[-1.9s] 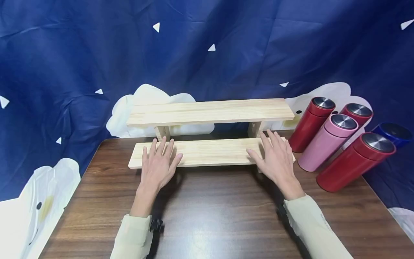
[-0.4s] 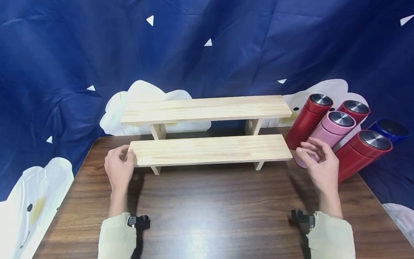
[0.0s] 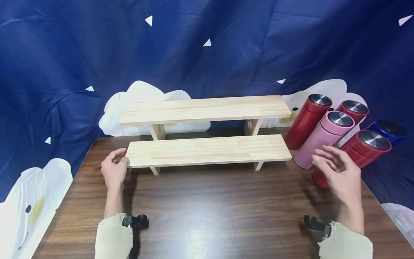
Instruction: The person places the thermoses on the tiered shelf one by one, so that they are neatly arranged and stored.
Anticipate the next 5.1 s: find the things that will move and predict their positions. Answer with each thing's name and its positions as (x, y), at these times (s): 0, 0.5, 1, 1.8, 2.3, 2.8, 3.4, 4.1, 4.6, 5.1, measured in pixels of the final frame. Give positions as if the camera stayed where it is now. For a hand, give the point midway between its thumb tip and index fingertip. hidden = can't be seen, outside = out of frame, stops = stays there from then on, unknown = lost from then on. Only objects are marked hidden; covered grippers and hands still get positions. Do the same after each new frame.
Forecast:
red thermos with steel lid: (353, 157) (353, 157) (353, 157) (353, 157) (348, 160) (349, 159) (348, 158) (357, 157) (354, 153) (339, 143)
right hand: (322, 154) (353, 163) (371, 172) (349, 175) (341, 174) (336, 174) (334, 172) (337, 168) (333, 162) (315, 154)

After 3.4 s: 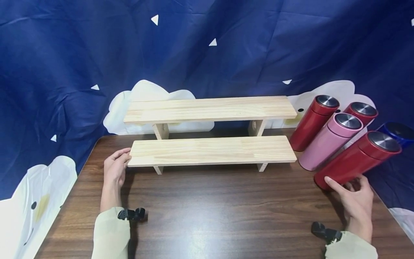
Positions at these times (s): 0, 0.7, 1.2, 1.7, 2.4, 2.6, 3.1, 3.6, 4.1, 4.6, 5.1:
red thermos with steel lid: (356, 161) (366, 160) (362, 156) (347, 146) (322, 135) (319, 134) (304, 130) (284, 122) (271, 114) (260, 104) (249, 98)
right hand: (340, 174) (343, 171) (339, 164) (321, 156) (299, 146) (295, 145) (280, 141) (264, 134) (253, 128) (243, 118) (235, 112)

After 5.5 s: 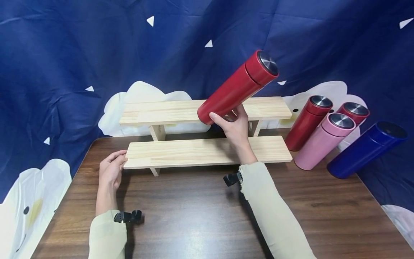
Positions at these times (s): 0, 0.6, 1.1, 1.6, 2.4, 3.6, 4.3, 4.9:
red thermos with steel lid: (235, 90) (220, 78) (204, 74) (191, 75) (180, 76) stops
right hand: (223, 106) (212, 97) (201, 93) (193, 94) (188, 94) (188, 95) (205, 96) (223, 94)

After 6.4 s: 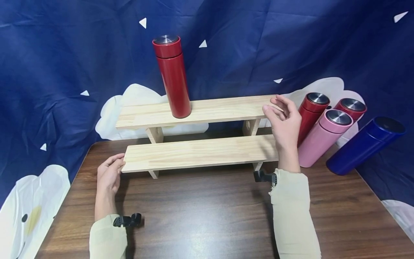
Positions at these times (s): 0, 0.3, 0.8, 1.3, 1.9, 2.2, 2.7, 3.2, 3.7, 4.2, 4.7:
right hand: (274, 101) (288, 102) (318, 105) (351, 114) (356, 125) (342, 139) (326, 146) (319, 151) (315, 153) (312, 152) (311, 151)

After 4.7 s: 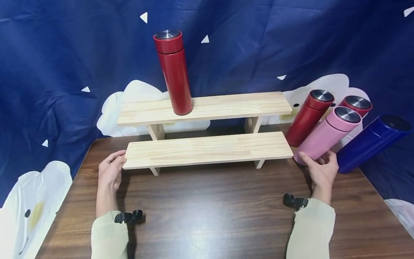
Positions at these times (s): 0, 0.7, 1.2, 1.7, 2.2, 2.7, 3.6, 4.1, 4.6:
pink thermos with steel lid: (326, 136) (337, 129) (335, 126) (325, 123) (314, 117) (313, 106) (288, 90) (273, 79) (255, 72)
right hand: (314, 150) (316, 143) (311, 139) (303, 136) (298, 130) (290, 123) (272, 112) (260, 104) (247, 98)

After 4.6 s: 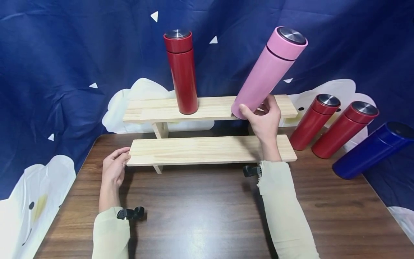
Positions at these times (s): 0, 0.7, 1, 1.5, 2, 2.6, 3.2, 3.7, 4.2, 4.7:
pink thermos with steel lid: (267, 74) (242, 70) (235, 70) (224, 70) (220, 69) stops
right hand: (253, 99) (236, 95) (231, 94) (224, 93) (222, 91) (221, 91) (222, 91) (224, 91) (234, 92) (254, 95)

